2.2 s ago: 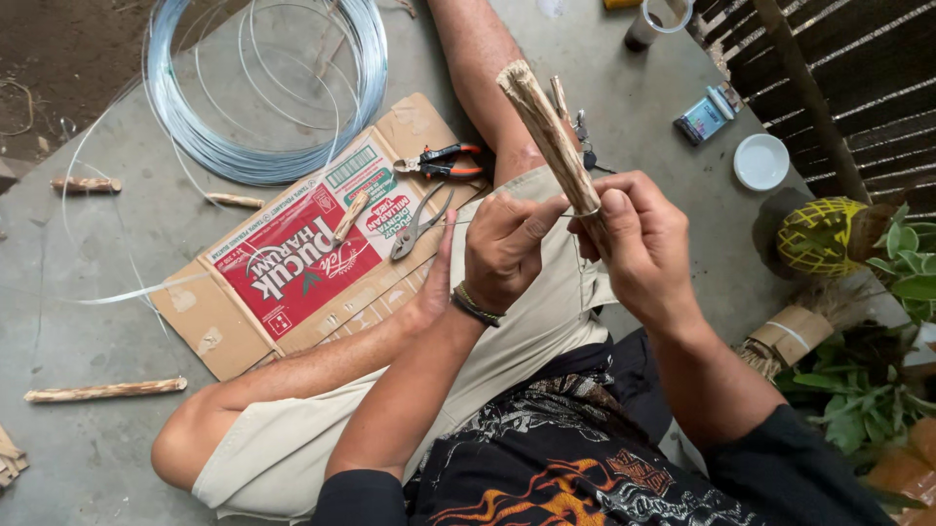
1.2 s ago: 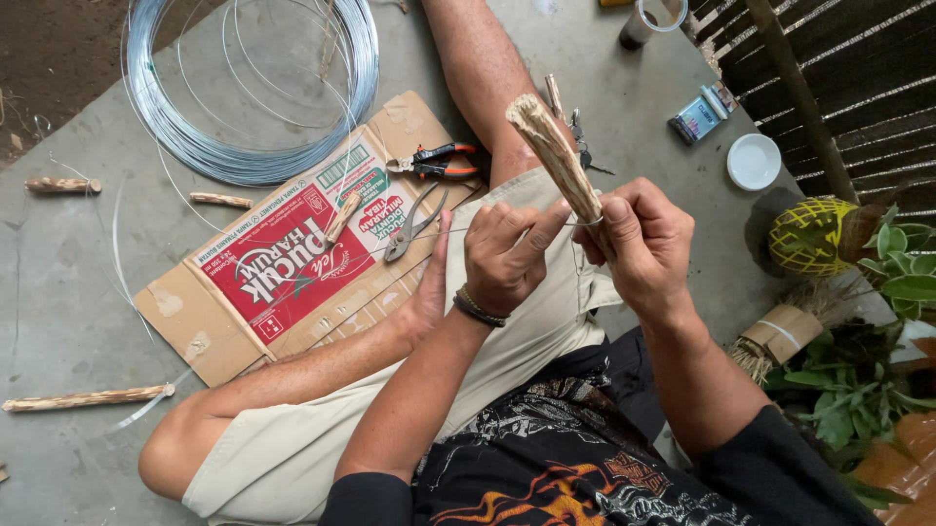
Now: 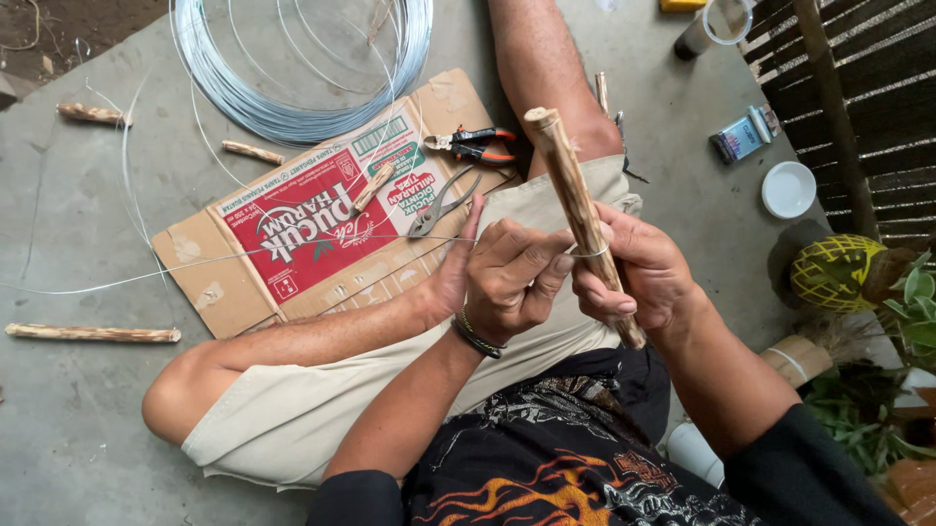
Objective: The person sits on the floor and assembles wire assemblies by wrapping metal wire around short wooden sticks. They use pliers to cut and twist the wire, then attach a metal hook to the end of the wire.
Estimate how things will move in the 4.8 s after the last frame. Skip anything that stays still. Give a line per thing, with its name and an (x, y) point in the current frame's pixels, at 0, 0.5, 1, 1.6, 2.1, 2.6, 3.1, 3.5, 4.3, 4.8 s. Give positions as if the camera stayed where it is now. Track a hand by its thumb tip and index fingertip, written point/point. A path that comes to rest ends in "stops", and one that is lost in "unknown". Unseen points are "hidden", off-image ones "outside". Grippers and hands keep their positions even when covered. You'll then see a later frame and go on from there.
thick wooden stick: (585, 222) (568, 228) (438, 223) (81, 394) (88, 434) (71, 417) (49, 374) (92, 359) (5, 420) (77, 369)
long thin wire strand: (256, 251) (237, 249) (209, 260) (234, 297) (185, 390) (176, 365) (178, 343) (201, 334) (136, 327) (162, 305)
left hand: (568, 255)/(571, 231) (544, 256)/(547, 228) (411, 243)/(410, 211) (121, 418)/(113, 393) (117, 464)/(124, 434) (77, 438)/(92, 393) (70, 411)/(57, 387) (94, 423)/(64, 399) (13, 431)/(15, 404) (83, 379)/(79, 352)
right hand: (610, 227)/(576, 225) (572, 240)/(588, 282) (467, 224)/(442, 237) (203, 382)/(198, 369) (186, 387)/(165, 386) (168, 372)/(154, 370) (180, 354)/(170, 352) (279, 310)/(255, 289) (455, 166)/(454, 129) (427, 174)/(417, 171)

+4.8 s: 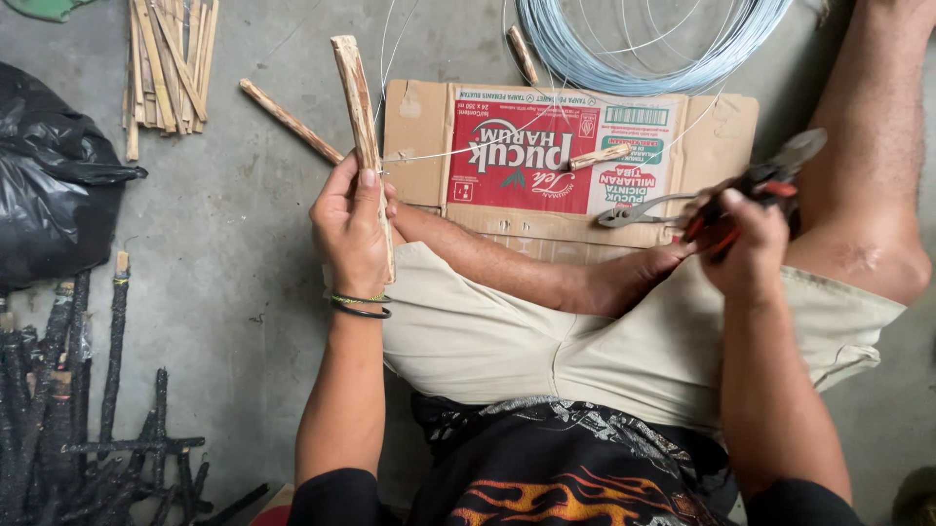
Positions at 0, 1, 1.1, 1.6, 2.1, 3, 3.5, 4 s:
thick wooden stick: (369, 158) (384, 67) (385, 67) (404, 95) (454, 117) (584, 126) (591, 179) (628, 172)
orange and black wire cutters: (753, 190) (483, 179) (487, 178) (493, 183) (517, 183) (615, 178) (634, 165) (767, 177)
long thin wire strand: (446, 152) (503, 129) (505, 128) (516, 126) (557, 120) hidden hidden hidden
left hand: (371, 170)/(374, 146) (405, 161)/(407, 139) (407, 162)/(409, 140) (416, 169)/(417, 147) (453, 154)/(453, 135) (505, 145)/(524, 133) (517, 191)/(535, 178) (480, 163)/(485, 157)
right hand: (728, 202)/(718, 191) (465, 191)/(472, 185) (467, 189)/(477, 184) (470, 200)/(478, 193) (491, 191)/(506, 202) (589, 188)/(599, 188) (591, 185)/(604, 175) (712, 174)/(738, 170)

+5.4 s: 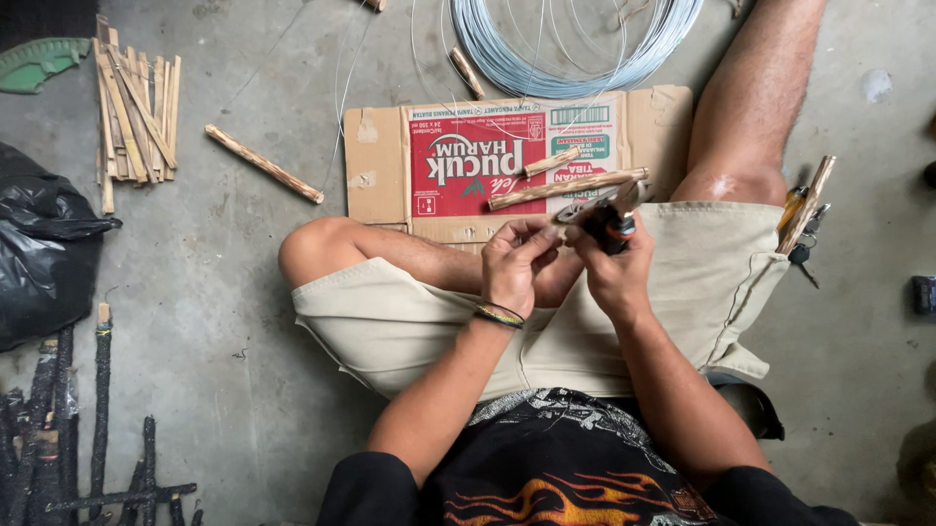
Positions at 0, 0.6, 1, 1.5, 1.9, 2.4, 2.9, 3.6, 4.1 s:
orange and black wire cutters: (613, 222) (610, 229) (599, 273) (602, 349) (607, 364) (617, 384) (618, 385) (616, 349) (602, 320)
small bent wire hook: (553, 245) (544, 275) (550, 244) (575, 287) (575, 301) (588, 320) (591, 326) (582, 312) (577, 293)
left hand: (547, 230)/(543, 225) (550, 247)/(554, 246) (538, 245)/(544, 245) (554, 283)/(561, 284) (563, 306)/(569, 304) (574, 328)/(578, 326) (579, 333)/(580, 329) (575, 313)/(575, 306) (571, 300)/(573, 288)
right hand: (570, 230)/(583, 219) (578, 245)/(579, 243) (580, 292)/(574, 281) (623, 355)/(570, 364) (635, 371)/(579, 387) (654, 391)/(592, 415) (652, 396)/(596, 416) (595, 372)/(596, 346) (586, 326)/(592, 297)

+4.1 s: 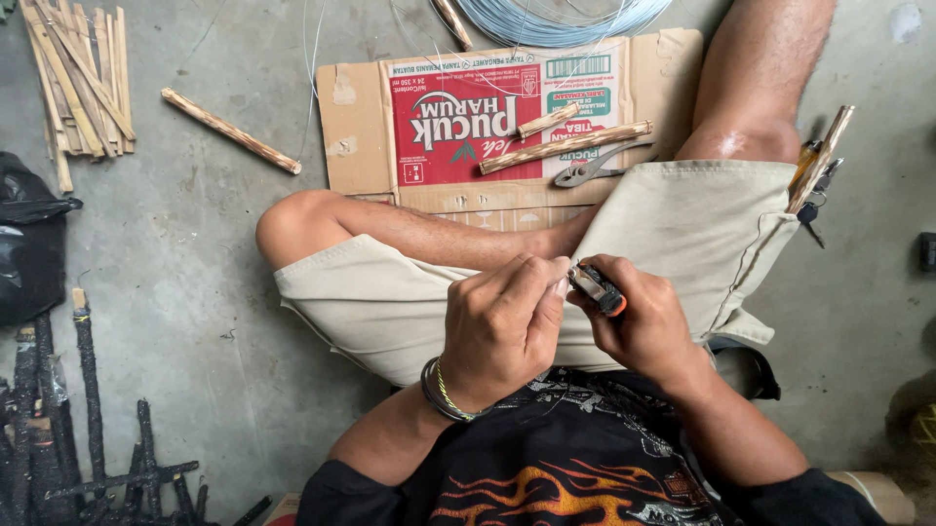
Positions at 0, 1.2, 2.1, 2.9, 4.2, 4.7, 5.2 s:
orange and black wire cutters: (597, 288) (546, 228) (557, 203) (478, 188) stops
long thin wire strand: hidden hidden hidden hidden (399, 68) (162, 47) (64, 8)
small bent wire hook: (567, 272) (526, 208) (536, 215) (466, 179) (325, 49) hidden hidden
left hand: (561, 279)/(563, 266) (526, 220)/(528, 204) (526, 218)/(524, 212) (458, 170)/(456, 167) (367, 35)/(374, 30) outside (40, 253)/(40, 258)
right hand: (579, 296)/(586, 265) (538, 233)/(557, 204) (541, 227)/(549, 187) (700, 466)/(670, 466) (442, 153)/(423, 139) (314, 92)/(302, 93) (125, 27)/(131, 41)

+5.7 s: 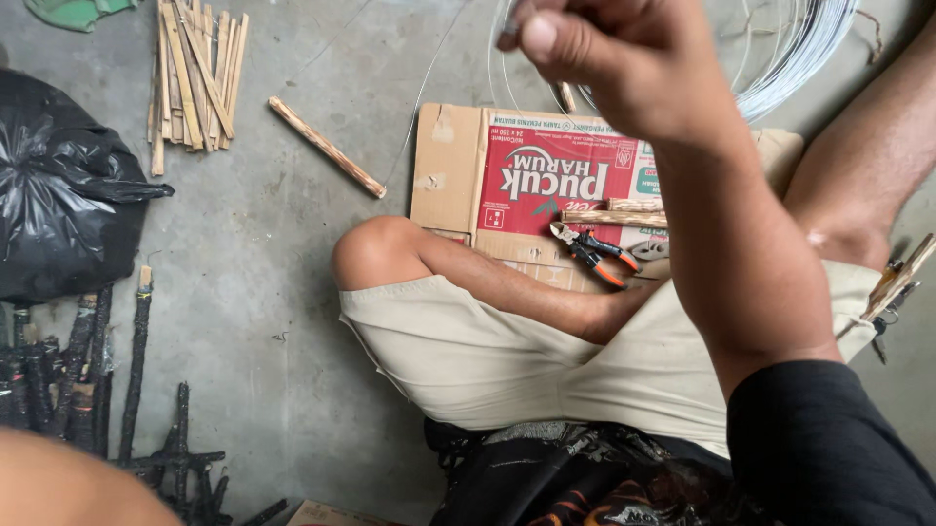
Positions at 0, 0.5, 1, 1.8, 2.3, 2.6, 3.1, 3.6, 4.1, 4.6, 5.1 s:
orange and black wire cutters: (592, 251) (592, 251) (592, 251) (592, 251) (585, 244) (582, 240) (576, 234) (594, 241) (570, 285) (564, 284) (560, 271)
long thin wire strand: (490, 37) (309, 274) (281, 322) (324, 282) (375, 293) (463, 265) (520, 242) (520, 221) (540, 242) (543, 246) (548, 240)
small bent wire hook: hidden hidden (48, 379) (110, 374) hidden hidden hidden hidden hidden hidden hidden
left hand: (193, 292)/(185, 297) (68, 373)/(53, 383) (78, 359)/(84, 376) (131, 347)/(121, 356) (155, 390)/(153, 390) (224, 334)/(227, 329) (521, 247)/(521, 245) (509, 234)/(521, 222) (532, 252)/(548, 238) (536, 255)/(553, 240) (540, 250)/(552, 236)
right hand: (536, 34)/(532, 52) (537, 177)/(535, 177) (418, 338)/(376, 238) (526, 214)/(517, 208) (532, 239)/(523, 235) (532, 253)/(518, 249) (558, 250)/(569, 225) (585, 265)/(605, 245) (553, 299)/(551, 290) (549, 295)/(555, 291) (547, 282)/(556, 281)

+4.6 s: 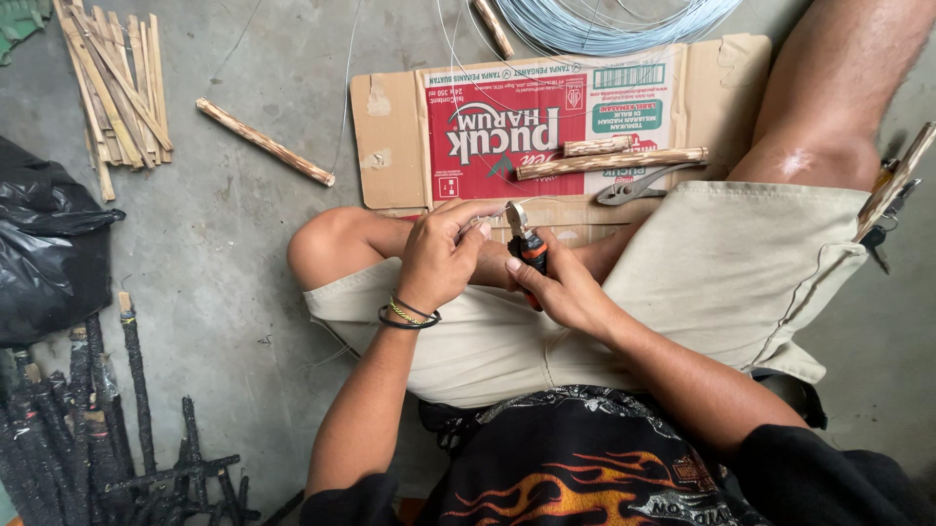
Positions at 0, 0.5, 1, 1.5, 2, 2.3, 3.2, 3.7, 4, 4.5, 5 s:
orange and black wire cutters: (526, 247) (524, 234) (512, 208) (551, 209) stops
long thin wire strand: (487, 215) (491, 207) (505, 259) (754, 276) outside outside outside outside outside outside outside
small bent wire hook: hidden hidden hidden hidden hidden hidden hidden (791, 318) (790, 326) (778, 334) (766, 331)
left hand: (482, 225)/(497, 206) (484, 219)/(495, 202) (485, 270)/(496, 258) (717, 487)/(697, 462) (904, 507)/(908, 459) outside (778, 301)/(804, 284) (780, 311)/(787, 308) (775, 321)/(786, 315) (764, 326)/(777, 318) (746, 320)/(770, 318)
right hand: (508, 262)/(515, 257) (505, 249)/(516, 245) (513, 233)/(518, 202) (752, 364)/(672, 305) outside/(910, 388) (759, 491)/(735, 473) (805, 339)/(796, 309) (773, 349)/(769, 332) (760, 364)/(753, 345) (745, 362)/(738, 348) (735, 356)/(723, 343)

